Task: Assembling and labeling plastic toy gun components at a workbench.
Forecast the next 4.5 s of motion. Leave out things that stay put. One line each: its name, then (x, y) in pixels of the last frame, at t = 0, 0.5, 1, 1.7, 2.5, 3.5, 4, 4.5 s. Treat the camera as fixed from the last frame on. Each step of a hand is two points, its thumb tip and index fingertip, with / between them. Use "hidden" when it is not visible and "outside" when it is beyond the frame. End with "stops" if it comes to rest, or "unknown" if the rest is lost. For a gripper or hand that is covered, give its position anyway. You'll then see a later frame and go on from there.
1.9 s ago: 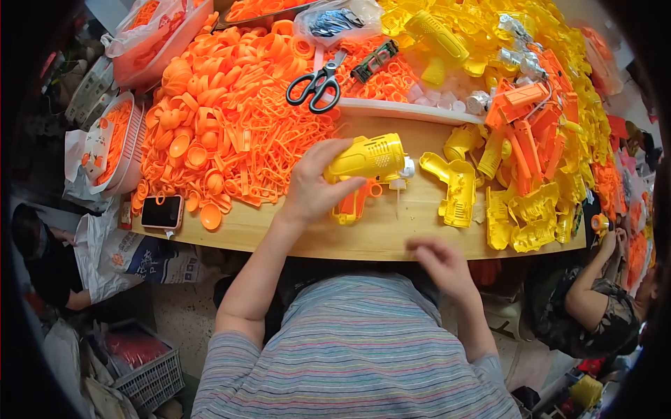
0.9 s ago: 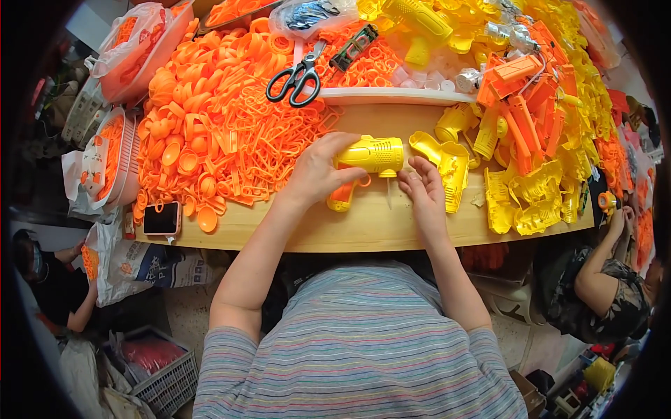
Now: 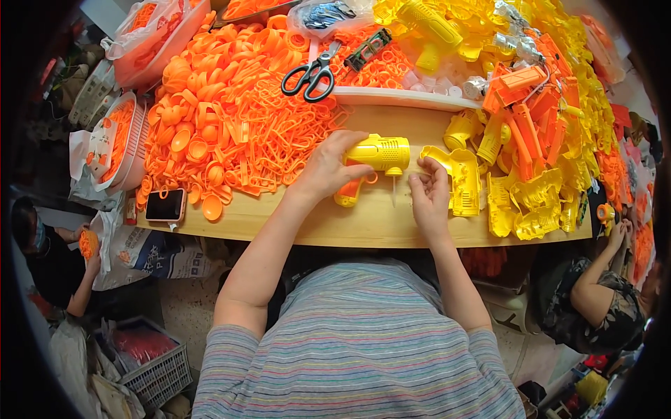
yellow toy gun body: (373, 158) (384, 166) (384, 171) (382, 163) (369, 187) (376, 190) (374, 188) (404, 189)
left hand: (369, 170)/(364, 135) (372, 185)/(373, 147) (331, 143)/(353, 144) (333, 131)/(357, 141) (330, 125)/(344, 133) (338, 124)/(354, 139) (298, 109)/(325, 142) (328, 150)/(347, 171)
right hand: (410, 176)/(421, 159) (394, 163)/(405, 143) (390, 195)/(412, 147) (393, 177)/(413, 147) (398, 189)/(354, 201) (407, 187)/(365, 205) (404, 177)/(356, 200) (383, 214)/(417, 166)

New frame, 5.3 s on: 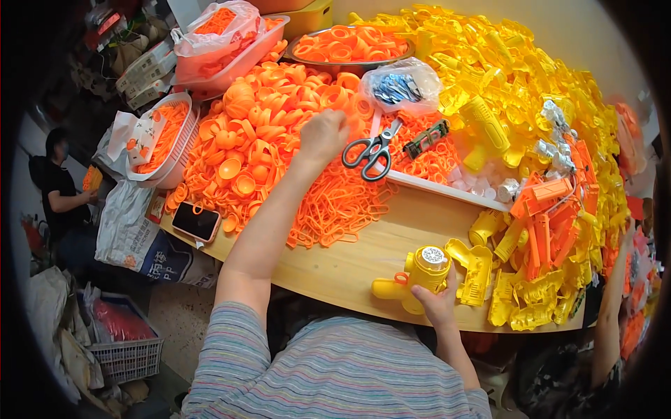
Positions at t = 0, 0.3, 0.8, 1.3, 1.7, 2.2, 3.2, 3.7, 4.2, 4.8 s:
yellow toy gun body: (423, 281) (444, 283) (467, 289) (415, 289) (405, 292) (431, 269) (422, 266) (417, 268) (415, 271) (416, 281)
large orange nozzle ring: hidden (373, 209) (386, 260) (399, 245) (397, 257) (381, 233) stops
left hand: (347, 127)/(339, 120) (366, 201)/(371, 192) (381, 273)/(398, 251) (405, 252)/(410, 234) (413, 257)/(409, 249) (405, 252)/(405, 235) (416, 267)/(413, 259) (413, 267)/(408, 256) (411, 269)/(406, 261) (403, 266)/(415, 240)
right hand: (409, 289)/(433, 253) (438, 287)/(454, 260) (474, 285)/(481, 263) (407, 303)/(417, 264) (391, 308)/(401, 269) (415, 284)/(446, 240) (401, 279)/(431, 236) (398, 280)/(424, 240) (396, 283)/(416, 245) (402, 293)/(418, 256)

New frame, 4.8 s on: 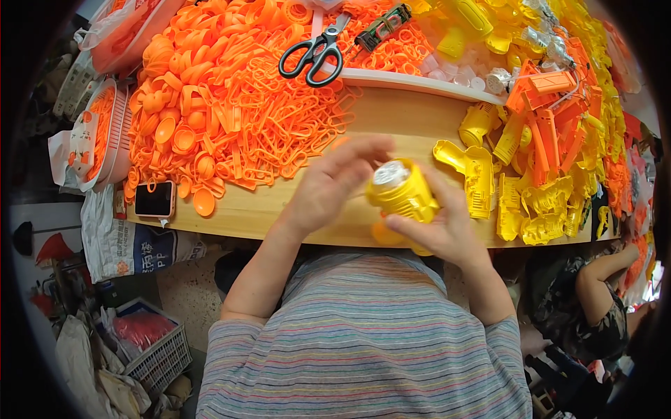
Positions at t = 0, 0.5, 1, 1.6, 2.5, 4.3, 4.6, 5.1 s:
yellow toy gun body: (404, 201) (430, 208) (397, 215) (385, 227) (382, 249) (376, 244) (374, 249) (385, 245)
large orange nozzle ring: (342, 147) (347, 152) (383, 180) (371, 204) hidden (360, 231) (347, 253) hidden
left hand: (383, 186)/(392, 149) (347, 170)/(346, 153) (383, 194)/(393, 160) (388, 175)/(396, 180) (384, 218)/(410, 201) (368, 205)/(391, 197) (363, 231)/(395, 208) (382, 221)/(408, 202)
right hand: (390, 220)/(400, 168) (420, 216)/(428, 170) (381, 228)/(384, 179) (369, 241)/(369, 204) (364, 265)/(369, 231) (361, 262)/(363, 227) (362, 268)/(357, 226) (371, 254)/(372, 216)

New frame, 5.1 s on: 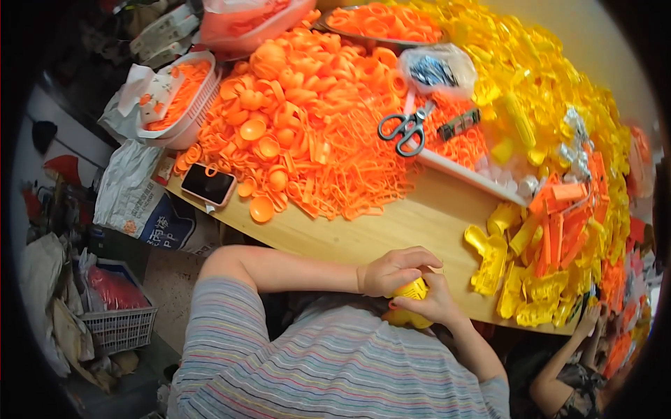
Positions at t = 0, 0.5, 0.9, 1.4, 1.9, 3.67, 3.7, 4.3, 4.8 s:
yellow toy gun body: (410, 296) (419, 244) (428, 255) (420, 239) (403, 256) (404, 242) (404, 242) (432, 254) (419, 250)
orange dome cap: hidden hidden hidden hidden (406, 242) (416, 247) (416, 247) (456, 236) (442, 236)
orange dome cap: (261, 208) (261, 208) (261, 208) (261, 208) (261, 208) (245, 195) (247, 195) (344, 134) (347, 91)
left hand: (417, 275)/(438, 266) (412, 195)/(425, 210) (389, 199)/(391, 194) (240, 141)/(242, 131) (427, 203)/(413, 217) (263, 207)/(251, 200) (267, 205)/(255, 198) (344, 132)/(338, 124) (285, 135)/(281, 132)
right hand: (396, 301)/(404, 272) (429, 268)/(442, 225) (410, 280)/(437, 239) (409, 250)/(435, 216) (379, 258)/(406, 228) (392, 257)/(419, 227) (391, 257)/(418, 227) (438, 240)/(449, 226) (417, 245)/(438, 225)

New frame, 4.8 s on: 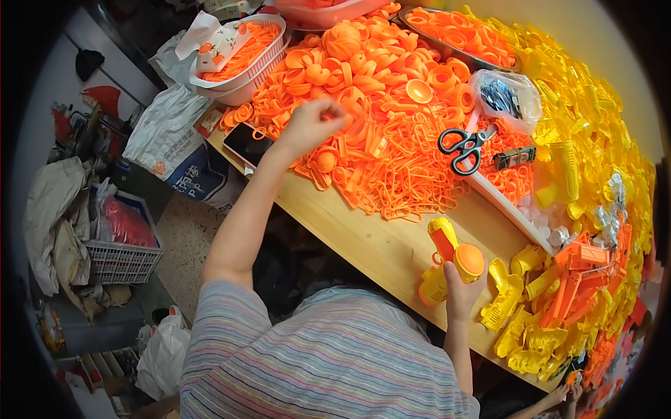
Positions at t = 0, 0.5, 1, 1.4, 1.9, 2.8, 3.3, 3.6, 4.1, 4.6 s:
yellow toy gun body: (445, 267) (445, 271) (444, 276) (443, 284) (424, 291) (432, 287) (444, 288) (454, 283) (486, 291) (455, 288)
large orange nozzle ring: (429, 296) (428, 297) (421, 306) (425, 319) (408, 327) (413, 321) (421, 318) (428, 313) (463, 316) (442, 326)
orange dome cap: (470, 260) (471, 262) (472, 254) (466, 261) (443, 265) (455, 265) (470, 269) (478, 265) (475, 260) (471, 254)
small orange handle cap: hidden hidden (408, 220) (423, 234) (400, 252) (418, 245) (440, 240) (456, 235) (488, 241) (426, 243)
narrow orange clip: hidden hidden hidden hidden hidden hidden hidden (394, 227) (411, 251) (430, 232)
left hand: (344, 118)/(341, 113) (330, 133)/(329, 125) (402, 224)/(400, 222) (419, 248)/(434, 225) (422, 220)/(412, 246) (351, 184)/(347, 176) (352, 169)/(346, 167) (394, 226)/(395, 219) (405, 262)/(414, 247) (434, 238)/(438, 229)
right hand: (445, 262)/(469, 248) (444, 264)/(470, 250) (464, 260)/(458, 247) (460, 267)/(451, 255) (432, 275)/(429, 260) (451, 271)/(442, 262) (472, 271)/(455, 261) (490, 274)/(470, 259) (509, 295)/(493, 272) (488, 286)/(457, 267)

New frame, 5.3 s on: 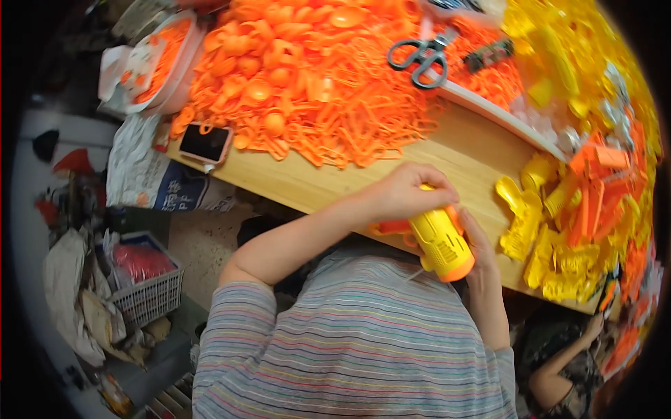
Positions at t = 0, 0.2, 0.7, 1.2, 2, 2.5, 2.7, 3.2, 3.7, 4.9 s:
yellow toy gun body: (437, 236) (432, 249) (459, 195) (458, 194) (461, 195) (461, 197) (461, 197) (465, 193) (510, 192) (479, 182)
large orange nozzle ring: (456, 270) (447, 279) (461, 246) (452, 239) (457, 236) (458, 237) (458, 239) (458, 237) (487, 239) (444, 221)
orange dome cap: (467, 167) (466, 164) (463, 155) (468, 155) (470, 159) (471, 162) (472, 162) (477, 160) (533, 155) hidden
small orange handle cap: (410, 170) (409, 168) (407, 162) (413, 152) (421, 155) (425, 156) (425, 157) (429, 151) (484, 124) (465, 117)
small orange collar ring: hidden hidden hidden hidden hidden hidden hidden (232, 119) (413, 176) (436, 190)
left hand: (451, 207)/(453, 205) (445, 207)/(456, 202) (322, 149)/(323, 138) (321, 158)/(320, 141) (261, 142)/(258, 138) (248, 125)/(243, 121) (249, 115)/(243, 111) (249, 119)/(246, 117) (400, 164)/(410, 164) (459, 239)/(447, 181)
right hand: (461, 206)/(423, 205) (451, 216)/(422, 198) (490, 187)/(454, 173) (489, 189)/(455, 172) (489, 189)/(460, 174) (491, 192)/(461, 178) (492, 194)/(463, 179) (494, 193)/(465, 176) (542, 200)/(512, 164) (495, 190)/(476, 161)

